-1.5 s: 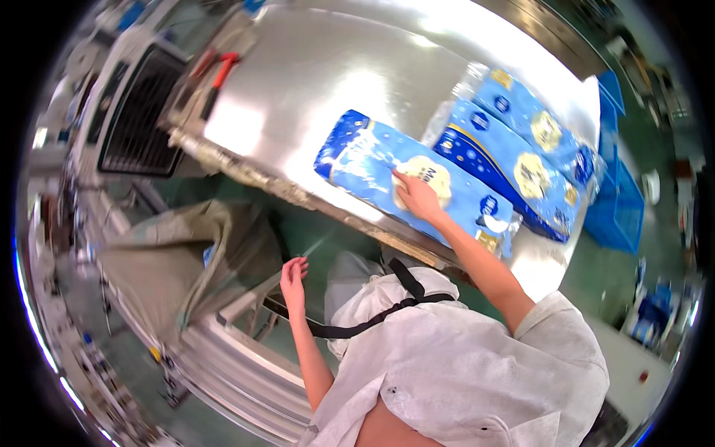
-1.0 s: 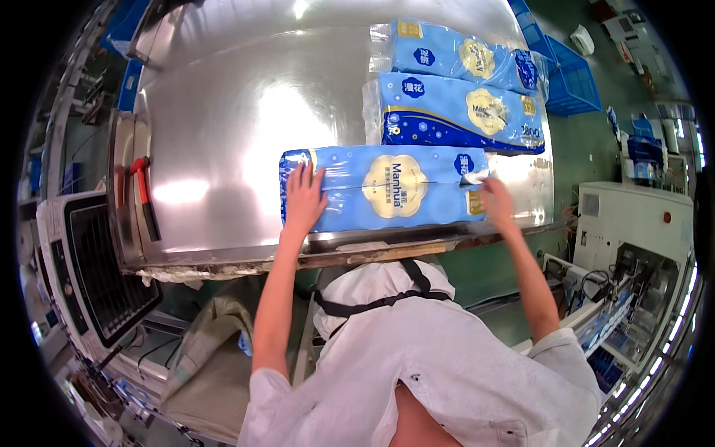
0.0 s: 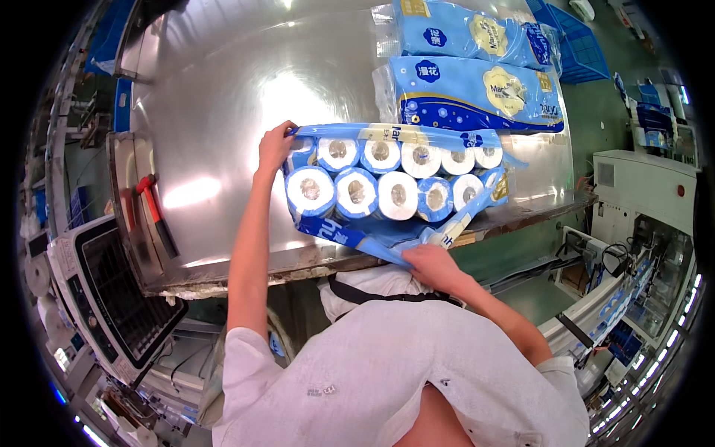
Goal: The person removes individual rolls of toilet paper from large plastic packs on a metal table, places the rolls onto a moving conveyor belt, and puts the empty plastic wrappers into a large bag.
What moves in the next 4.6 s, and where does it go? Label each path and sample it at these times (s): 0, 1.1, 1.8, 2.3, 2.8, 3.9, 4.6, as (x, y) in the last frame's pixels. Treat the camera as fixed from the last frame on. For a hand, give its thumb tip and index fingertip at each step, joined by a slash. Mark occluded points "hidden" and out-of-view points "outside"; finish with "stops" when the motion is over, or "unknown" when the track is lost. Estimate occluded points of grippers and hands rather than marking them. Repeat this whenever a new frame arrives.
blue-wrapped toilet roll: (301, 151) (305, 180) (264, 228) (258, 222) (130, 122) hidden hidden
blue-wrapped toilet roll: (337, 152) (345, 169) (373, 194) (70, 142) hidden hidden hidden
blue-wrapped toilet roll: (311, 191) (311, 191) (311, 191) (311, 191) (311, 229) (274, 241) (197, 227)
blue-wrapped toilet roll: (355, 193) (355, 193) (355, 193) (355, 193) (355, 193) (344, 209) (68, 142)
left hand: (292, 136)/(294, 126) (326, 189)/(296, 158) (254, 239)/(244, 228) (249, 240)/(245, 224) (350, 227)/(323, 208) (269, 252)/(248, 249) (191, 231)/(201, 218)
right hand: (411, 267)/(409, 262) (342, 193)/(322, 156) (367, 187)/(354, 153) (205, 213)/(193, 157) (152, 92)/(156, 100) (347, 233)/(333, 196) (143, 171)/(145, 148)

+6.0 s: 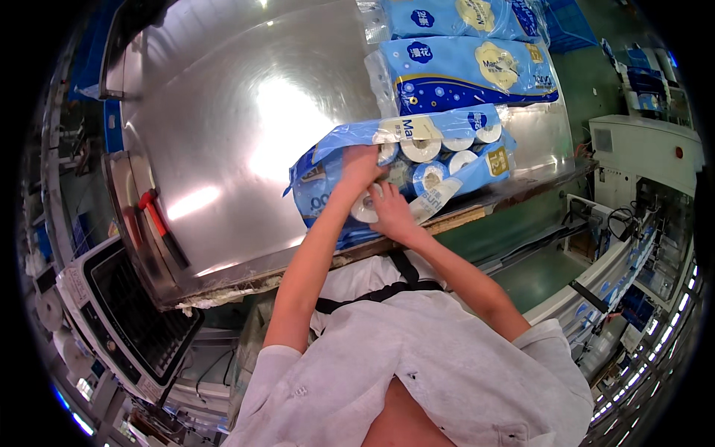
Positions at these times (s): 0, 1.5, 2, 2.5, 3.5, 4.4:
blue-wrapped toilet roll: (379, 153) (76, 169) hidden hidden hidden hidden
blue-wrapped toilet roll: (431, 179) (431, 179) (431, 179) (418, 181) (340, 198) hidden
left hand: (387, 165)/(379, 138) (130, 163)/(137, 150) (405, 239)/(409, 223) (416, 190)/(397, 174) (291, 261)/(285, 246) (390, 202)/(380, 185)
right hand: (373, 226)/(369, 187) (376, 207)/(381, 197) (461, 200)/(460, 194) (425, 181)/(423, 165) (345, 206)/(344, 188) (507, 145)/(519, 136)

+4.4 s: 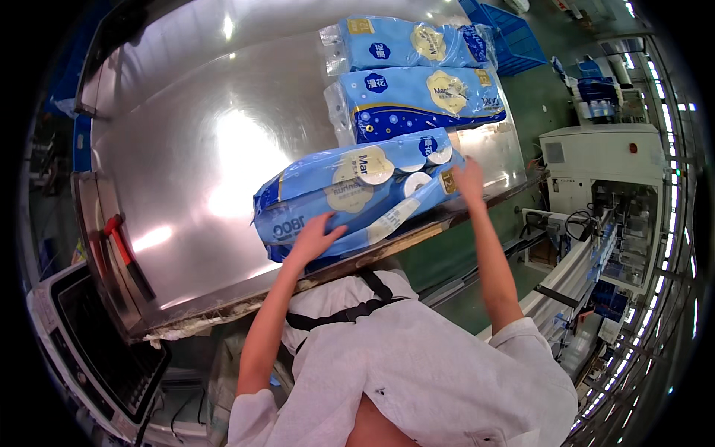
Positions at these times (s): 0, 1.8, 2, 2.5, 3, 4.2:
blue plastic toilet paper pack wrapper: (355, 192) (298, 202) stops
blue-wrapped toilet roll: (375, 169) (131, 223) (34, 208) hidden hidden hidden
blue-wrapped toilet roll: (411, 162) (411, 162) (411, 162) (264, 222) (306, 218) (316, 210)
blue-wrapped toilet roll: hidden (232, 208) (232, 208) (232, 208) (231, 199) (253, 238)
left hand: (343, 229)/(333, 214) (119, 225)/(133, 201) (45, 221)/(49, 204) (249, 249)/(252, 245) (247, 215)/(220, 181) (258, 247)/(227, 228)
right hand: (452, 165)/(464, 155) (293, 217)/(287, 197) (287, 231)/(283, 215) (265, 242)/(261, 196) (323, 201)/(305, 199) (312, 229)/(319, 185)

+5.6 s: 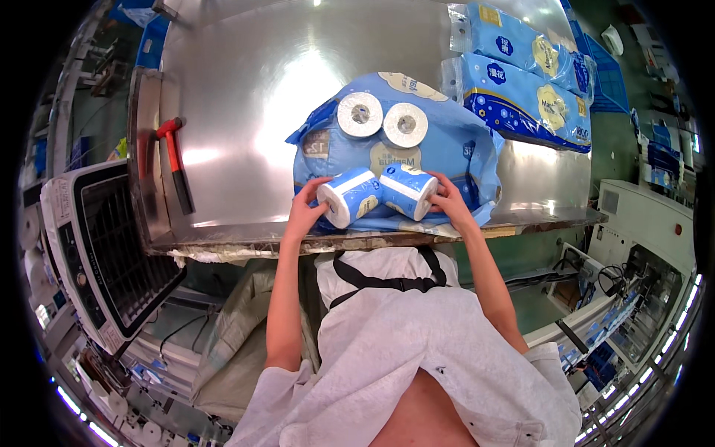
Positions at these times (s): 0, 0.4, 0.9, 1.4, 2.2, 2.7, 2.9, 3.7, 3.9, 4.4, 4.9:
blue-wrapped toilet roll: (408, 191) (414, 185) (397, 180) (455, 183) (483, 363) (549, 352) (549, 352) hidden hidden hidden hidden
blue-wrapped toilet roll: (350, 197) (348, 191) (361, 194) (361, 156) (512, 335) (486, 409) (481, 402) hidden hidden hidden hidden
blue-wrapped toilet roll: (360, 114) (360, 114) (360, 114) (360, 114) (360, 114) (360, 114) (360, 114) (360, 114) (362, 114) (360, 154) (391, 172)
blue-wrapped toilet roll: (406, 124) (406, 124) (406, 124) (406, 124) (406, 124) (406, 124) (406, 124) (406, 124) (403, 123) (435, 172) (482, 201)
left hand: (328, 205)/(330, 180) (333, 199)/(330, 178) (360, 218)/(359, 173) (364, 170)/(358, 126) (526, 336)/(527, 322) (499, 347)/(503, 339) (500, 317)/(503, 306) (352, 145)/(332, 105) (364, 138)/(361, 90) (319, 140)/(345, 140) (348, 172)/(354, 123)
right hand: (429, 198)/(426, 174) (434, 193)/(435, 170) (396, 204)/(397, 161) (484, 240)/(521, 211) (504, 374)/(504, 379) (490, 402)/(493, 418) (487, 398)/(490, 410) (418, 184)/(438, 149) (387, 147)/(401, 101) (470, 173)/(443, 162) (496, 222)/(503, 180)

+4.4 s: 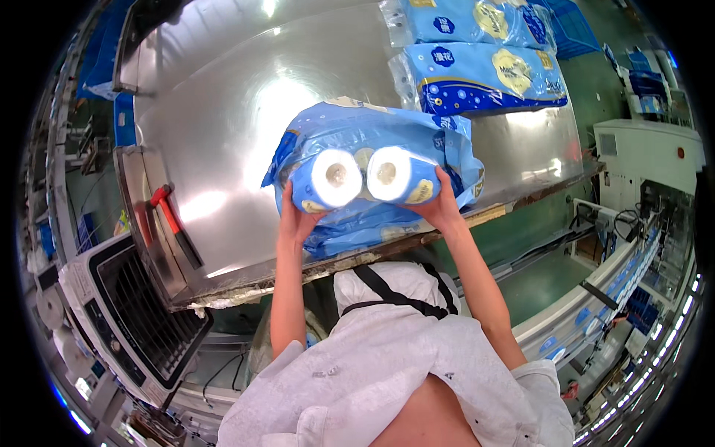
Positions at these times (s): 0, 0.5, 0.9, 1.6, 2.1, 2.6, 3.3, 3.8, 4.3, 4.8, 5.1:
blue-wrapped toilet roll: (326, 181) (345, 197) (372, 207) (437, 212) (524, 274) (537, 302) (544, 316) (531, 344) (521, 401) (501, 371) (540, 353)
blue-wrapped toilet roll: (402, 177) (443, 197) (441, 215) (505, 253) (536, 306) (533, 333) (518, 374) (524, 363) stops
left hand: (288, 178)/(314, 169) (308, 207)/(309, 156) (334, 225)/(322, 157) (378, 202)/(429, 200) (485, 249)/(511, 250) (524, 268)/(533, 274) (545, 290)/(540, 291) (538, 315)/(532, 313) (505, 339)/(508, 331) (493, 313)/(493, 302) (499, 312)/(501, 301)
right hand: (439, 166)/(412, 162) (466, 214)/(469, 165) (453, 248)/(478, 184) (531, 268)/(509, 237) (544, 318)/(536, 293) (534, 351)/(537, 329) (515, 366)/(524, 377) (519, 361)/(537, 356) (505, 382)/(517, 395) (495, 370)/(489, 367) (527, 348)/(528, 345)

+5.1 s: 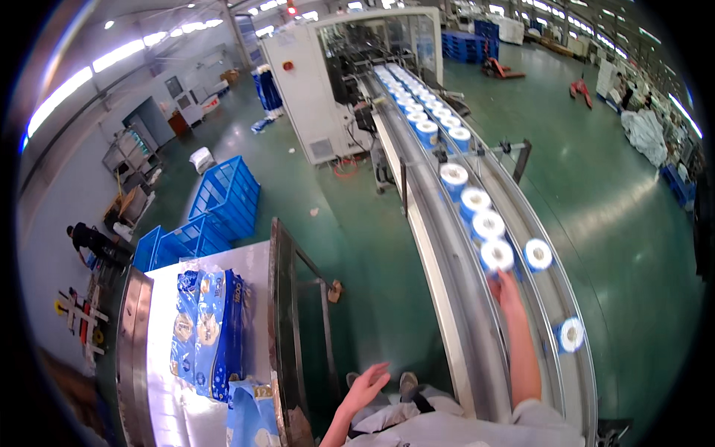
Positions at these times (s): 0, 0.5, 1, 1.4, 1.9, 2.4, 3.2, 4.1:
blue plastic toilet paper pack wrapper: (252, 416) (252, 416) (256, 445) (276, 441) outside (235, 445) outside outside
blue toilet paper pack with dark stripe: (220, 333) (220, 333) (220, 333) (220, 333) (224, 339) (232, 344) (262, 387) (267, 384)
blue-wrapped toilet roll: (496, 256) (473, 233) hidden hidden hidden hidden hidden hidden
left hand: (386, 378)/(385, 367) (372, 393)/(367, 383) (263, 419)/(238, 414) outside/(289, 438) outside (235, 414)/(234, 415) (279, 445)/outside (259, 418)/(242, 408)
right hand: (494, 273)/(496, 265) (454, 288)/(461, 273) (320, 423)/(311, 417) (259, 396)/(255, 389) (230, 333)/(225, 326) (224, 344)/(231, 335) (271, 435)/(267, 440) (263, 311)/(260, 313)

